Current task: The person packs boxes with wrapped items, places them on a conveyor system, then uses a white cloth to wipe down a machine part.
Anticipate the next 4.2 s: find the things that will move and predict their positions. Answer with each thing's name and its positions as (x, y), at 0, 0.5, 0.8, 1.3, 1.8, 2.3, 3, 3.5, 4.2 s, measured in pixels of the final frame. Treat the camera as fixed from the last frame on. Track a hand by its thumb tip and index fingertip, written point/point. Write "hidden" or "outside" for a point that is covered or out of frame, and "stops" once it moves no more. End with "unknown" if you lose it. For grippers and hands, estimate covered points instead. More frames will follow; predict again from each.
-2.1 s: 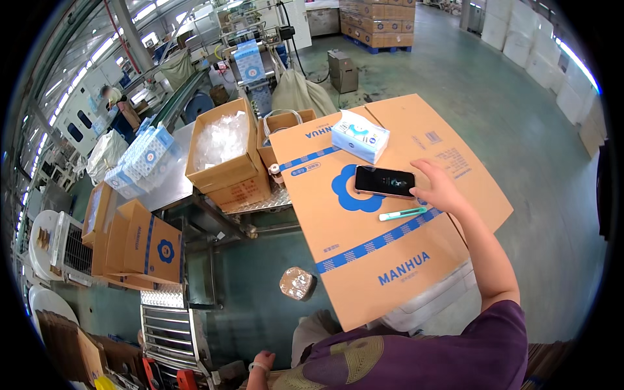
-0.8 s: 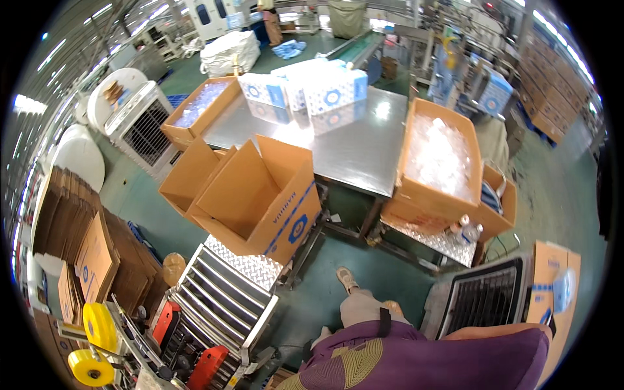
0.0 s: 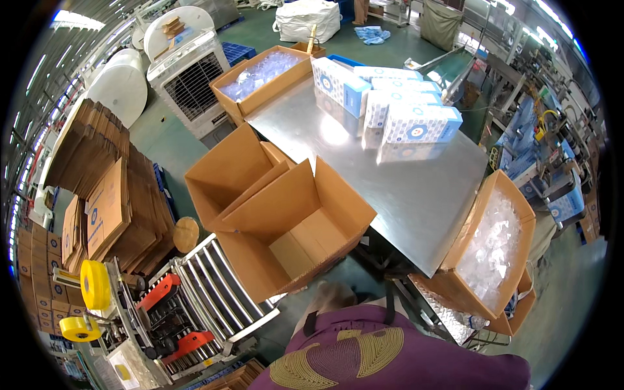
blue and white tissue pack: (421, 125) (421, 125) (424, 123) (375, 138) (373, 134) (312, 160) (317, 260) (332, 243) (332, 243)
blue and white tissue pack: (400, 104) (400, 104) (400, 104) (400, 104) (390, 118) (412, 156) (269, 227) (308, 258) (311, 240)
left hand: (304, 342)/(303, 342) (303, 298)/(303, 299) (300, 279)/(301, 281) (343, 180)/(341, 147) (351, 160)/(350, 133) (287, 215)/(262, 193) (317, 277)/(314, 257) (310, 285)/(303, 281) (320, 192)/(319, 186)
right hand: (409, 355)/(406, 352) (417, 262)/(411, 258) (423, 144)/(421, 120) (370, 140)/(369, 114) (410, 133)/(405, 109) (418, 165)/(430, 137) (317, 223)/(294, 196) (315, 257)/(305, 254) (355, 127)/(362, 105)

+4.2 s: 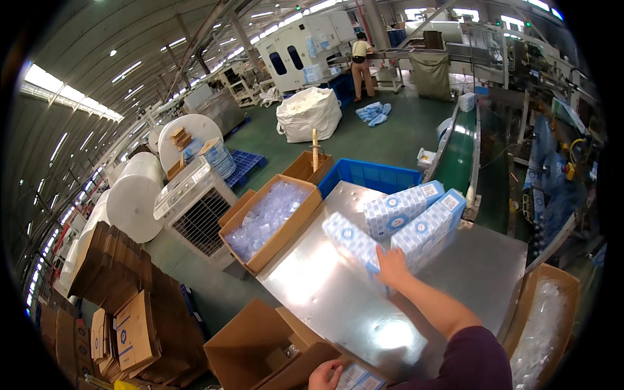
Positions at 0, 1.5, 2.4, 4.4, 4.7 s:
blue and white tissue pack: (356, 246) (405, 347) (405, 347) (393, 337) (395, 339)
blue and white tissue pack: (429, 229) (429, 229) (429, 229) (429, 229) (462, 291)
left hand: (341, 369)/(340, 362) outside outside (377, 354)/(387, 332) (383, 342)/(397, 326)
right hand: (376, 274)/(380, 246) (510, 355)/(510, 355) (418, 381)/(419, 380) (413, 338)/(419, 302) (458, 300)/(477, 273)

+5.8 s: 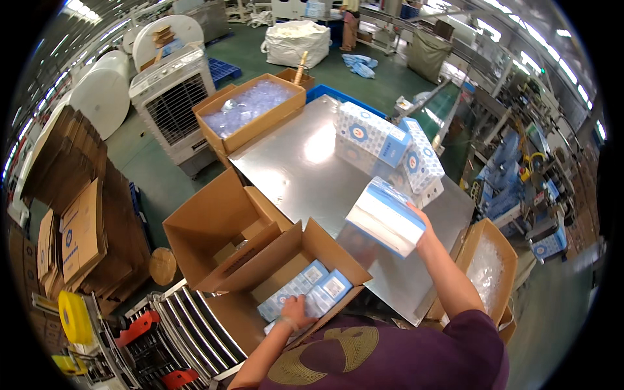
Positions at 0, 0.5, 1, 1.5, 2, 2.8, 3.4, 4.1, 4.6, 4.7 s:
blue and white tissue pack: (318, 300) (314, 310) (311, 314) (306, 304) stops
blue and white tissue pack: (387, 216) (250, 282) (280, 281) (277, 275) (277, 275) hidden hidden hidden hidden hidden
blue and white tissue pack: (372, 134) (372, 134) (372, 134) (372, 134) (372, 134) (393, 196) (385, 210) (261, 274) (274, 266) (274, 268)
blue and white tissue pack: (419, 156) (419, 156) (419, 156) (414, 159) (387, 227) (336, 242) (279, 259) (294, 283) stops
left hand: (315, 319)/(302, 297) (321, 319)/(310, 297) (308, 309)/(302, 301) (283, 283)/(280, 277) (384, 230)/(384, 197) (343, 240)/(357, 225) (279, 306)/(252, 293) (291, 306)/(275, 292) (271, 311)/(251, 301) (269, 311)/(253, 300)
right hand: (408, 202)/(394, 204) (305, 287)/(282, 266) (289, 282)/(281, 278) (419, 177)/(436, 162) (396, 170)/(409, 152) (411, 231)/(420, 197) (410, 207)/(395, 208) (302, 278)/(276, 265) (300, 274)/(292, 258) (299, 263)/(290, 248)

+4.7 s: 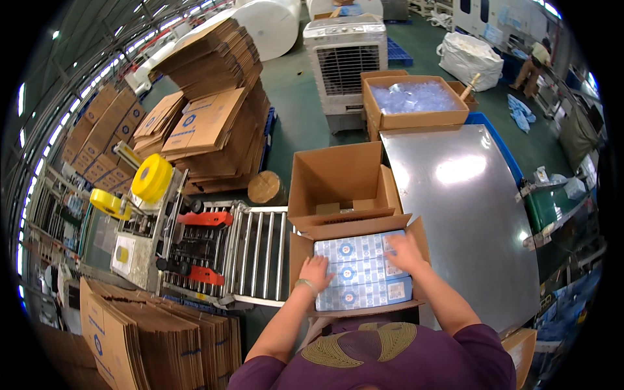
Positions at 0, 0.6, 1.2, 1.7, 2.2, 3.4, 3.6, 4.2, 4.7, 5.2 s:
brown MANHUA carton: (359, 268) (336, 270) (253, 274) (249, 274) (243, 258) (194, 237) (194, 237) (194, 237) hidden hidden
brown MANHUA carton: (341, 185) (341, 185) (341, 185) (341, 185) (341, 185) (341, 185) (341, 185) (342, 217) (333, 259) (342, 226)
blue and white tissue pack: (575, 187) (575, 187) (575, 187) (575, 187) (575, 187) (575, 187) (575, 187) (525, 217) (508, 217) (496, 229)
left hand: (332, 277)/(326, 259) (278, 285)/(275, 278) (239, 317)/(246, 291) (244, 244)/(234, 240) (255, 271)/(246, 253) (288, 308)/(290, 299) (327, 284)/(332, 271) (338, 262)/(341, 261) (333, 315)/(340, 312) (336, 276)/(341, 274)
right hand: (386, 255)/(388, 237) (391, 278)/(392, 273) (272, 292)/(272, 270) (285, 288)/(307, 284) (283, 272)/(280, 281) (321, 309)/(325, 311) (359, 310)/(361, 306) (513, 246)/(522, 228) (504, 231)/(510, 206) (496, 245)/(513, 212)

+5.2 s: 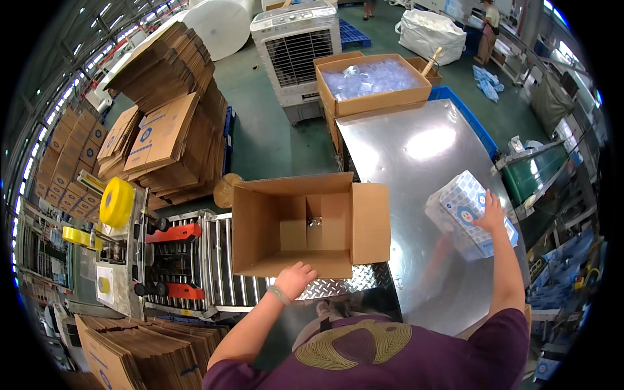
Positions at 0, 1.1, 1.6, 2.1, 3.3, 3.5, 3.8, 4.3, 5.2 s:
brown MANHUA carton: (304, 226) (321, 257) (318, 272) (318, 281) (339, 262) (346, 261) (346, 260) (347, 264) (340, 268)
blue and white tissue pack: (473, 210) (465, 219) (292, 267) (324, 294) (338, 288) stops
left hand: (306, 280)/(310, 277) (345, 305)/(351, 300) (311, 323)/(313, 319) (308, 330)/(312, 327) (340, 318)/(338, 304) (338, 317)/(338, 303) (337, 320)/(338, 311) (327, 322)/(329, 311) (389, 325)/(394, 318)
right hand: (475, 224)/(490, 188) (471, 231)/(485, 193) (340, 280)/(326, 255) (325, 306)/(319, 289) (474, 318)/(482, 316) (459, 374)/(462, 377) (440, 358)/(443, 359) (441, 357)/(442, 358) (409, 326)/(411, 315)

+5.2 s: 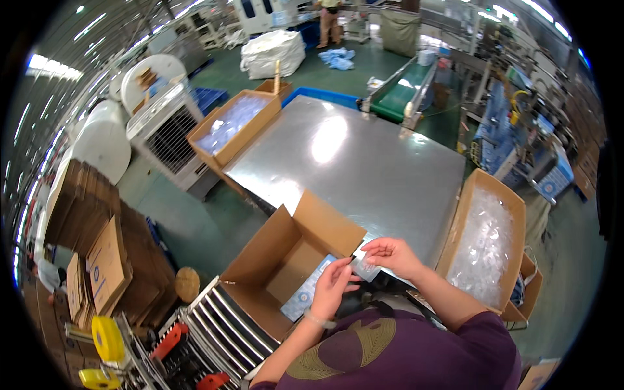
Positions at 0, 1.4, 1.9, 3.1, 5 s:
left hand: (351, 270)/(352, 264) (331, 298)/(330, 297) (304, 273)/(304, 270) (441, 293)/(444, 282) (456, 280)/(456, 258)
right hand: (369, 260)/(363, 251) (412, 259)/(415, 251) (465, 281)/(471, 274) (450, 235)/(448, 230) (481, 233)/(486, 229)

